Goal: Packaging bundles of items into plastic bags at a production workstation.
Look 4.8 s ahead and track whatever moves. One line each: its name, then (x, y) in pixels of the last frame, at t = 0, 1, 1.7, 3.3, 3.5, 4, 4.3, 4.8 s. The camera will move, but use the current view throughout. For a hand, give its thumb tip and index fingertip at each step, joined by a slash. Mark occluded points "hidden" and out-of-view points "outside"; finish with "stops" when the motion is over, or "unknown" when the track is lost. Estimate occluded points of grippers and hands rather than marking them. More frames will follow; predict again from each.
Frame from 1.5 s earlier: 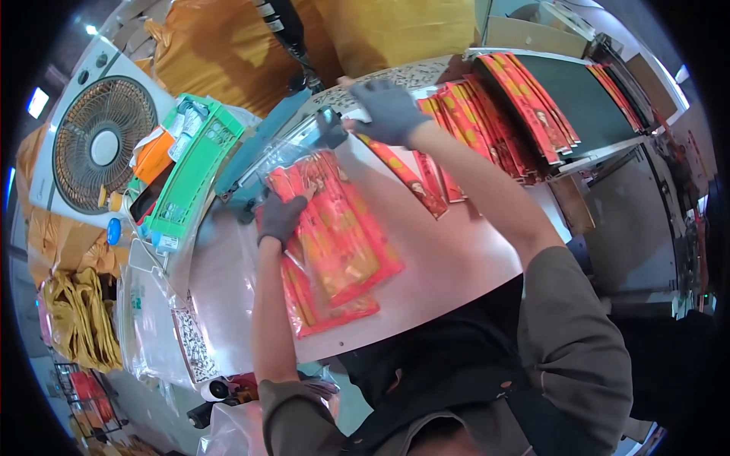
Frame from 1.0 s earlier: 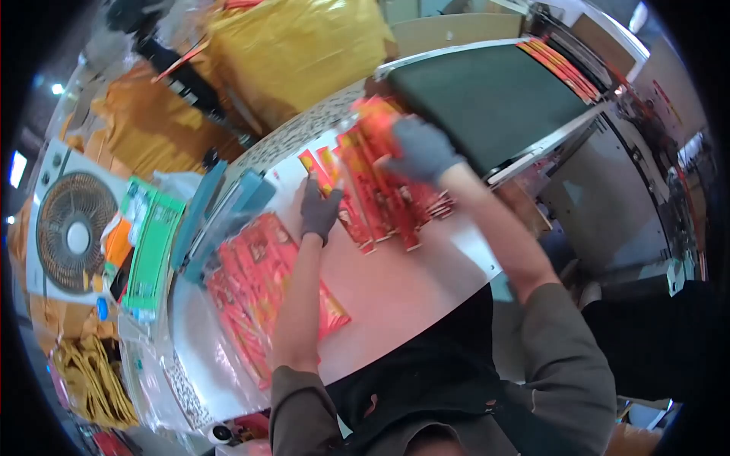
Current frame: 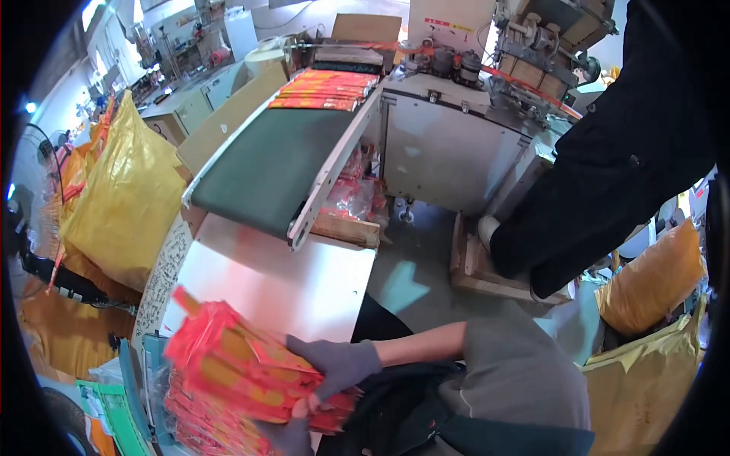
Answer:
bundle of long red packets: (257, 370) (352, 428) (334, 434) (335, 433) (336, 431) (336, 429) (337, 425) (332, 424)
clear plastic bag: hidden hidden outside outside outside (221, 441) (232, 446) (225, 427)
left hand: (302, 400)/(262, 381) (316, 417)/(296, 392) outside outside outside (267, 430)/(262, 433) (255, 449)/(253, 443) (297, 415)/(292, 423)
right hand: (312, 408)/(274, 334) (288, 424)/(263, 425) (273, 418)/(273, 421) (273, 413)/(274, 414) (274, 411)/(272, 413) (271, 422)/(263, 424) (272, 415)/(272, 417) (266, 401)/(239, 383)

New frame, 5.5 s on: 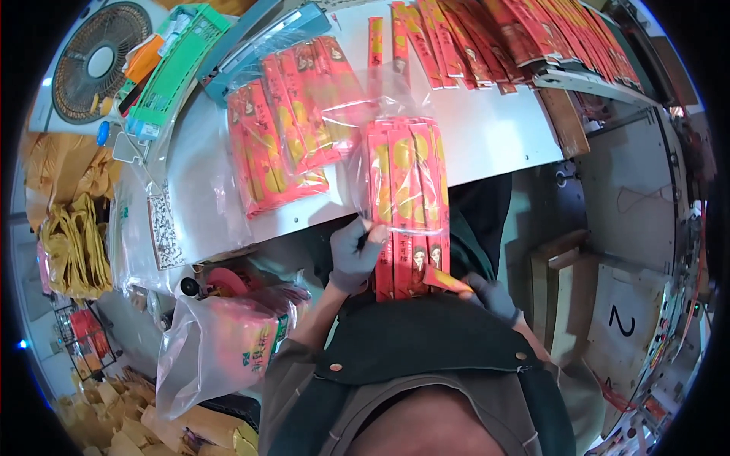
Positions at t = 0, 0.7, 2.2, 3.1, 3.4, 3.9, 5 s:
bagged pack of red packets: (310, 105) (310, 105) (310, 105) (326, 129) (161, 284) (180, 394) hidden
bundle of long red packets: (407, 207) (423, 204) (311, 82) (336, 129) (186, 233) (196, 392) hidden
clear plastic bag: (397, 154) (409, 166) (312, 82) (336, 123) (186, 223) (191, 392) hidden
bundle of long red packets: (485, 40) (485, 40) (485, 40) (485, 40) (485, 40) (485, 40) (439, 47)
large translucent sack with green print: (226, 348) (226, 348) (226, 348) (226, 348) (226, 348) (221, 358) (200, 351)
left hand: (385, 231)/(381, 240) (372, 232)/(369, 236) (271, 62)/(278, 61) (293, 91)/(277, 85) (143, 341)/(131, 347) (186, 422)/(176, 418) (305, 124)/(303, 101)
right hand: (459, 287)/(462, 276) (476, 178)/(474, 168) outside (366, 85)/(353, 90) (170, 175)/(169, 187) (192, 368)/(171, 362) (425, 41)/(448, 16)

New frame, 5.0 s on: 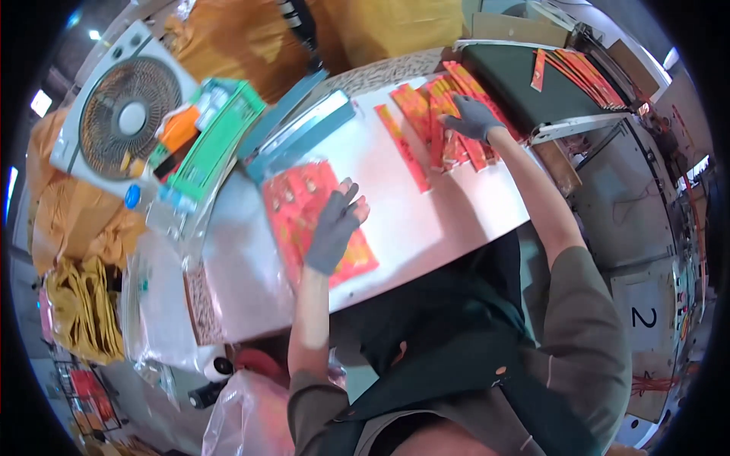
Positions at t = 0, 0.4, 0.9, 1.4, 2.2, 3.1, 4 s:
bundle of long red packets: (445, 123) (434, 124) (459, 245) (431, 182) (422, 287) (424, 289) (435, 286)
clear plastic bag: hidden hidden hidden hidden (243, 275) (248, 270) (309, 250)
left hand: (354, 206)/(347, 185) (394, 101)/(395, 109) (477, 260)/(464, 237) (465, 210)/(390, 134) (352, 264)/(334, 239) (250, 264)/(251, 263) (336, 248)/(334, 238)
right hand: (438, 121)/(452, 95) (446, 112)/(467, 94) (489, 268)/(473, 230) (480, 198)/(456, 91) (390, 232)/(384, 236) (381, 238)/(373, 241) (383, 235)/(381, 239)

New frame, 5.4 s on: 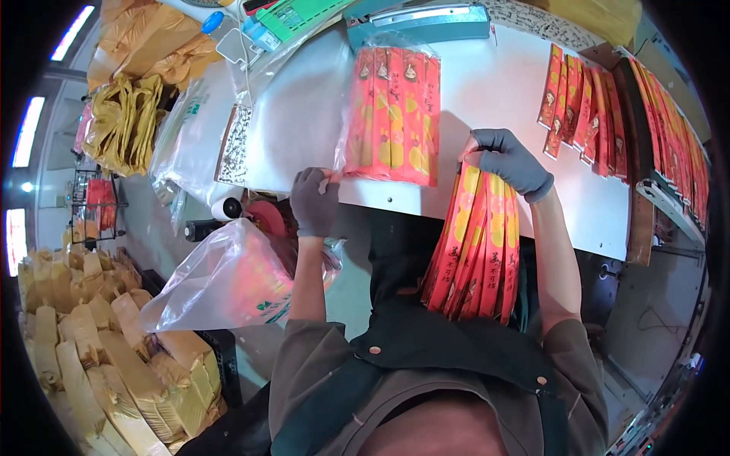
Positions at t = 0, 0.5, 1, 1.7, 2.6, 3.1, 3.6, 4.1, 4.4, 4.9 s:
bundle of long red packets: (477, 239) (474, 240) (471, 245) (479, 252) (563, 103) (551, 124) (454, 92) (458, 85) (437, 102) (447, 101)
clear plastic bag: (302, 125) (330, 118) (396, 126) (421, 123) (577, 88) (542, 92) (452, 82) (456, 79) (436, 95) (446, 95)
bundle of long red packets: (622, 120) (622, 120) (622, 120) (622, 120) (622, 120) (622, 120) (622, 120) (622, 120) (622, 120) (614, 98)
left hand: (333, 176)/(328, 172) (372, 146)/(366, 148) (428, 161)/(427, 152) (483, 186)/(480, 178) outside (547, 117)/(542, 59) (444, 47)/(446, 48) (432, 45)/(430, 44) (411, 53)/(406, 51) (549, 74)/(527, 54)
right hand: (471, 160)/(469, 164) (459, 159)/(458, 162) (448, 162)/(439, 157) (480, 162)/(467, 131) (655, 155)/(660, 155) (562, 88)/(553, 45) outside outside (475, 10)/outside (587, 94)/(614, 85)

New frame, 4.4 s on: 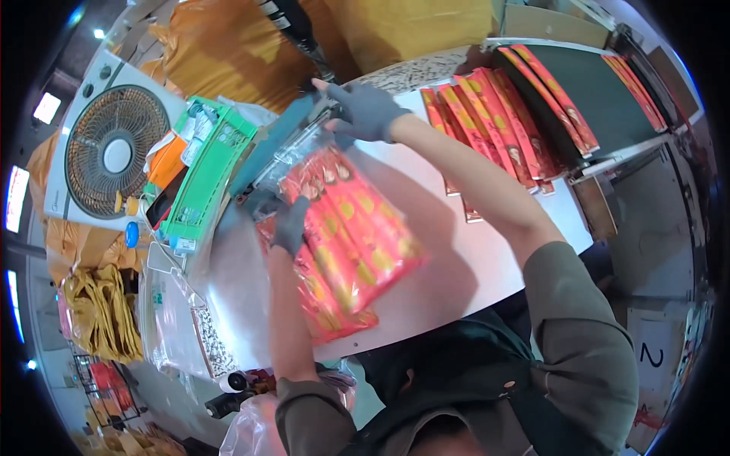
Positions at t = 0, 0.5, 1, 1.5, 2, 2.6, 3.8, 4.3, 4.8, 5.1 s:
bundle of long red packets: (490, 131) (487, 145) (485, 229) (519, 224) (482, 367) (414, 383) (427, 373) (438, 363) (441, 362) (443, 356)
clear plastic bag: hidden hidden hidden hidden (252, 296) (252, 296) (300, 287) (319, 295) (321, 299) (331, 296)
left hand: (306, 196)/(302, 189) (435, 134)/(408, 122) (474, 232)/(462, 217) (502, 313)/(472, 242) (511, 336)/(481, 257) (308, 355)/(272, 344) (341, 307)/(337, 308) (392, 315)/(373, 315) (392, 314)/(375, 313) (364, 306)/(364, 303)
right hand: (337, 121)/(331, 86) (480, 124)/(501, 90) (497, 229)/(505, 188) (505, 314)/(507, 220) (527, 336)/(515, 217) (395, 309)/(395, 307) (397, 305)/(379, 296) (389, 306)/(383, 302) (390, 305)/(387, 303) (404, 294)/(401, 293)

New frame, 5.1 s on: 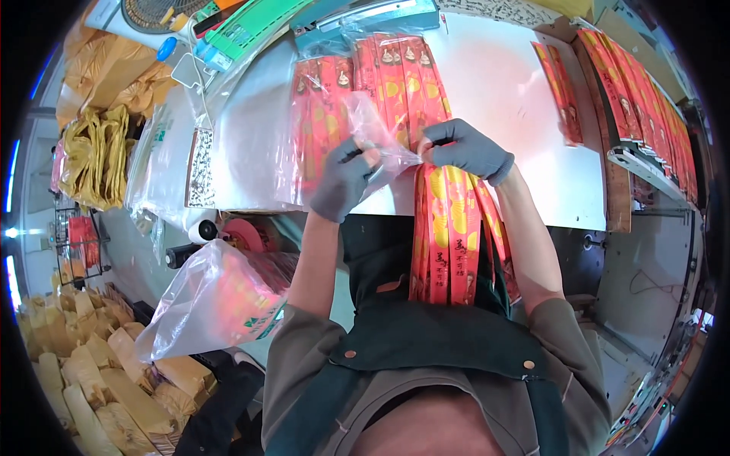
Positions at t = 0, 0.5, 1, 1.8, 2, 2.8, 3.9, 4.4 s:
bundle of long red packets: (401, 89) (401, 89) (401, 89) (401, 89) (401, 89) (401, 89) (431, 150) (187, 193)
clear plastic bag: (400, 84) (400, 84) (400, 84) (400, 84) (400, 84) (400, 84) (429, 145) (185, 187)
bundle of long red packets: (451, 234) (456, 234) (455, 218) (558, 133) (543, 150) (402, 75) (407, 148) (168, 210)
clear plastic bag: (348, 146) (341, 143) (454, 176) (537, 117) (520, 143) (402, 83) (408, 139) (190, 169)
blue heat sealer: (365, 19) (365, 19) (365, 19) (365, 19) (365, 19) (352, 12) (347, 20) (347, 20)
left hand: (383, 156)/(384, 155) (424, 140)/(410, 134) (436, 262)/(423, 254) (542, 74)/(561, 50) (525, 76)/(563, 43) (372, 43)/(382, 43) (386, 114)/(390, 101) (149, 347)/(140, 342)
right hand: (429, 159)/(424, 160) (437, 161)/(423, 139) (463, 241)/(478, 191) (637, 117)/(643, 86) (557, 106)/(554, 60) outside (467, 129)/(440, 122) (162, 155)/(160, 164)

